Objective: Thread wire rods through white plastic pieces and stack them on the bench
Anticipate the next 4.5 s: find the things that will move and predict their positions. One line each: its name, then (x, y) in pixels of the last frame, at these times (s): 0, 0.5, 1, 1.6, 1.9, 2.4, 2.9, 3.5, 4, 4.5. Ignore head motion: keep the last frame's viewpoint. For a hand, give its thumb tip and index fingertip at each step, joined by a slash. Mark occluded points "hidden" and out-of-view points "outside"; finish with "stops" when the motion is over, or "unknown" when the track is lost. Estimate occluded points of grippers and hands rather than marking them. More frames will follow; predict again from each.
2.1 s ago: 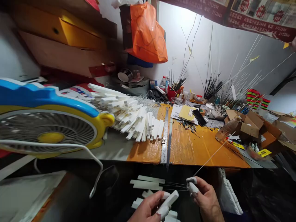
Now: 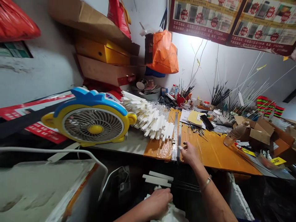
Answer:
white plastic piece: hidden hidden hidden (168, 197) (168, 197) (168, 199) (172, 201) (179, 143) hidden hidden
thin wire rod: hidden (188, 156) (206, 178) (233, 178) (225, 179) (215, 180) (207, 181) (181, 128) hidden hidden
right hand: (180, 148)/(181, 147) (184, 149)/(185, 150) (195, 200)/(198, 202) (197, 197)/(194, 192) unknown

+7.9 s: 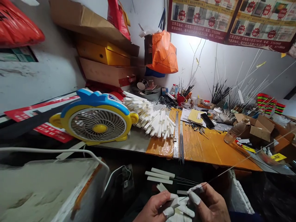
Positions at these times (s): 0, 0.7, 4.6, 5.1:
thin wire rod: (237, 164) (211, 175) hidden hidden
left hand: (176, 209)/(179, 208) (178, 206)/(178, 208) (182, 199)/(191, 193) (181, 200)/(189, 195)

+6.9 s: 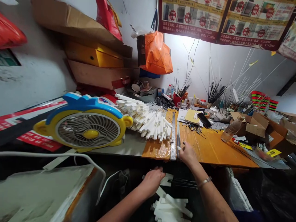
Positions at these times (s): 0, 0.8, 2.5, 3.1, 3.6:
white plastic piece: (166, 176) (160, 174) stops
white plastic piece: hidden hidden (166, 204) (171, 198) hidden
thin wire rod: hidden (185, 170) hidden (209, 176) (187, 179)
left hand: (156, 180)/(162, 182) (175, 211)/(182, 203) (177, 218)/(172, 213) (180, 215)/(173, 209) unknown
right hand: (180, 148)/(180, 147) (184, 192)/(188, 191) unknown

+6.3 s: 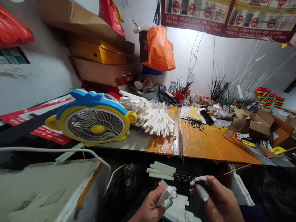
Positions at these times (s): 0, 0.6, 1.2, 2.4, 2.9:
white plastic piece: (164, 195) (169, 196) (169, 178) (176, 185) (174, 188)
thin wire rod: (224, 174) (204, 172) (192, 179) hidden (240, 176)
left hand: (173, 199)/(174, 202) (177, 201)/(172, 208) (163, 183)/(169, 184) (186, 194)/(181, 195) (175, 198)/(180, 198)
right hand: (199, 187)/(193, 189) (186, 186)/(189, 197) (182, 183)/(188, 192) unknown

